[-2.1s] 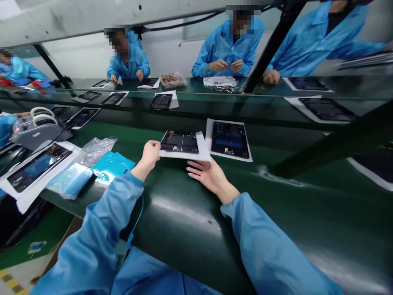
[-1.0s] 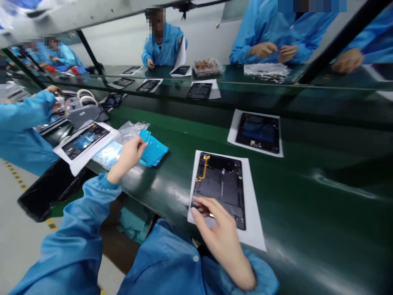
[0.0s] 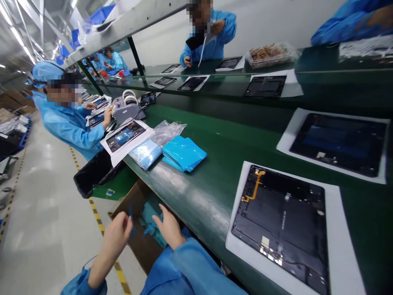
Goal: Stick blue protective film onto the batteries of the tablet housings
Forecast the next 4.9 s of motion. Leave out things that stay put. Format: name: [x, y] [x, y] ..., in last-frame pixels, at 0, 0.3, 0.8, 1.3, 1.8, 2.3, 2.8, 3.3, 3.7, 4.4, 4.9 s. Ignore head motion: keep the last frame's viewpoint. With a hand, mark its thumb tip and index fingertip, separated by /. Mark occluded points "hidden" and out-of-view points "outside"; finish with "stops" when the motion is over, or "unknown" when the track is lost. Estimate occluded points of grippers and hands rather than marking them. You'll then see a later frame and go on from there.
blue protective film: [131, 223] [161, 235] [223, 240] [302, 211] [300, 217] [299, 218] [299, 219] [296, 218] [296, 216] [296, 217] [288, 211]
left hand: [131, 220]/[127, 226] [159, 241]/[158, 242] [200, 222]/[209, 231] [236, 221]/[238, 215] [246, 225]/[243, 221] [250, 223]/[243, 222] [249, 224]/[245, 221] [247, 225]/[242, 221] [248, 224]/[244, 219] [278, 211]/[296, 221] [251, 219]/[263, 179]
right hand: [148, 217]/[148, 210] [152, 248]/[152, 229] [241, 252]/[234, 246] [331, 215]/[343, 227] [324, 222]/[336, 237] [321, 222]/[334, 236] [322, 223]/[335, 238] [318, 222]/[329, 237] [315, 222]/[329, 235] [347, 220]/[349, 227] [270, 220]/[262, 201]

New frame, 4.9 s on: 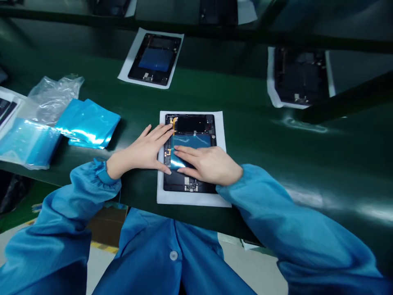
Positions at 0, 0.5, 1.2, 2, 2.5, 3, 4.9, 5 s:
black tablet housing on white sheet: [190, 153] [190, 153] [190, 153] [192, 152] [188, 151] [182, 58] [139, 47] [139, 47]
blue protective film: [190, 150] [190, 150] [190, 150] [192, 151] [188, 150] [182, 58] [139, 47] [139, 47]
blue protective film: hidden hidden hidden hidden hidden hidden [101, 217] [81, 223]
light teal film backing sheet: hidden hidden hidden hidden hidden hidden [101, 213] [84, 230]
left hand: [172, 169]/[175, 129] [172, 174]/[174, 129] [171, 176]/[176, 130] [187, 117]/[185, 107] [181, 102]/[181, 106] [171, 111]/[170, 106] [87, 235]/[85, 245] [88, 242]/[85, 252]
right hand: [181, 164]/[176, 150] [183, 164]/[181, 148] [211, 178]/[205, 167] [220, 165]/[219, 151] [216, 162]/[214, 153] [194, 63]/[199, 65] [89, 251]/[93, 217] [78, 260]/[88, 239]

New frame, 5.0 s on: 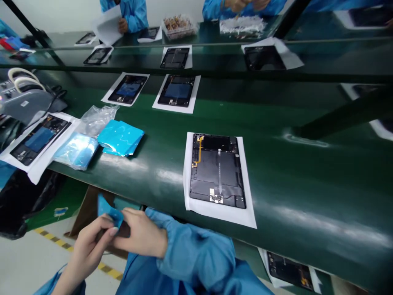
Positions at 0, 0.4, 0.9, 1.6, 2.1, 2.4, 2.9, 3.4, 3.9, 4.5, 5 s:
blue protective film: [109, 213] [108, 217] [92, 223] [150, 208] [214, 152] [208, 156] [209, 156] [210, 158] [209, 158] [209, 157] [210, 155]
light teal film backing sheet: [114, 216] [120, 210] [120, 207] hidden hidden hidden hidden hidden hidden hidden hidden
left hand: [114, 229]/[111, 239] [104, 215]/[101, 222] [86, 233]/[86, 239] [127, 213]/[145, 207] [184, 168]/[183, 170] [183, 176]/[183, 176] [184, 178]/[184, 174] [182, 179]/[183, 179] [181, 180]/[182, 181] [181, 179]/[183, 179] [183, 178]/[183, 176]
right hand: [105, 246]/[113, 229] [116, 213]/[120, 210] [80, 251]/[99, 236] unknown

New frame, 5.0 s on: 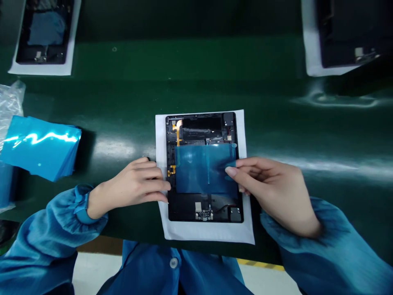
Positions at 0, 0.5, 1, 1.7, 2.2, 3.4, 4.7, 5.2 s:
black tablet housing on white sheet: [203, 166] [203, 166] [203, 166] [203, 166] [203, 166] [215, 193] outside outside
black tablet housing on white sheet: [356, 29] [356, 29] [356, 29] [356, 29] [356, 29] [356, 29] [259, 32] [255, 25]
blue protective film: [206, 169] [216, 179] [223, 194] [223, 194] [223, 194] [225, 216] outside outside
left hand: [168, 198]/[168, 190] [200, 171]/[212, 172] [184, 191]/[186, 135] [189, 195]/[190, 137] [189, 192]/[190, 135] [193, 122]/[190, 129] [162, 120]/[157, 109] [162, 121]/[158, 110]
right hand: [223, 169]/[230, 169] [253, 155]/[257, 156] [197, 189]/[187, 167] [202, 200]/[199, 176] [232, 182]/[232, 163] [252, 188]/[258, 165] [291, 17]/[303, 16] [275, 10]/[283, 3]

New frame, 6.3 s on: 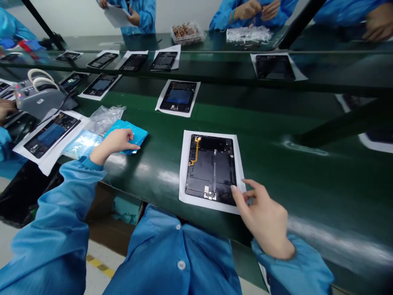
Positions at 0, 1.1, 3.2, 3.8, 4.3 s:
blue protective film: [128, 134] [107, 211] [172, 196] [209, 166] [212, 168]
left hand: [138, 148]/[130, 142] [107, 224]/[107, 226] [153, 191]/[168, 193] [181, 181]/[182, 175] [183, 182]/[182, 175]
right hand: [235, 187]/[243, 179] [105, 228]/[108, 219] [187, 199]/[181, 195] [217, 164]/[226, 168] [221, 167]/[228, 172]

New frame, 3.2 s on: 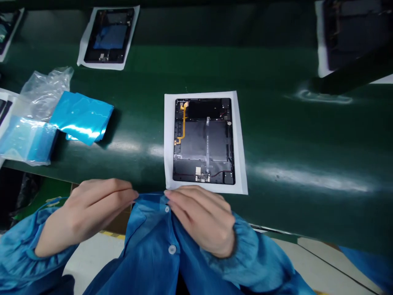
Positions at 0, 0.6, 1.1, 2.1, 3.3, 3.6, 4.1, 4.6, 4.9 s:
blue protective film: [151, 197] [199, 143] [203, 145] [203, 145] [200, 143] [199, 144] [198, 142] [204, 141] [201, 140]
left hand: [124, 197]/[143, 197] [165, 167]/[166, 159] [168, 168]/[167, 159] [169, 167]/[168, 158] [168, 167]/[167, 157] [168, 167]/[167, 158] [173, 156]/[174, 149] [201, 138]/[216, 134] [182, 162]/[183, 117]
right hand: [171, 197]/[162, 196] [208, 139]/[218, 142] [212, 141]/[220, 145] [212, 140]/[218, 143] [207, 135]/[216, 142] [208, 135]/[216, 142] [220, 127]/[224, 125] [234, 125]/[229, 129] [190, 156]/[184, 139]

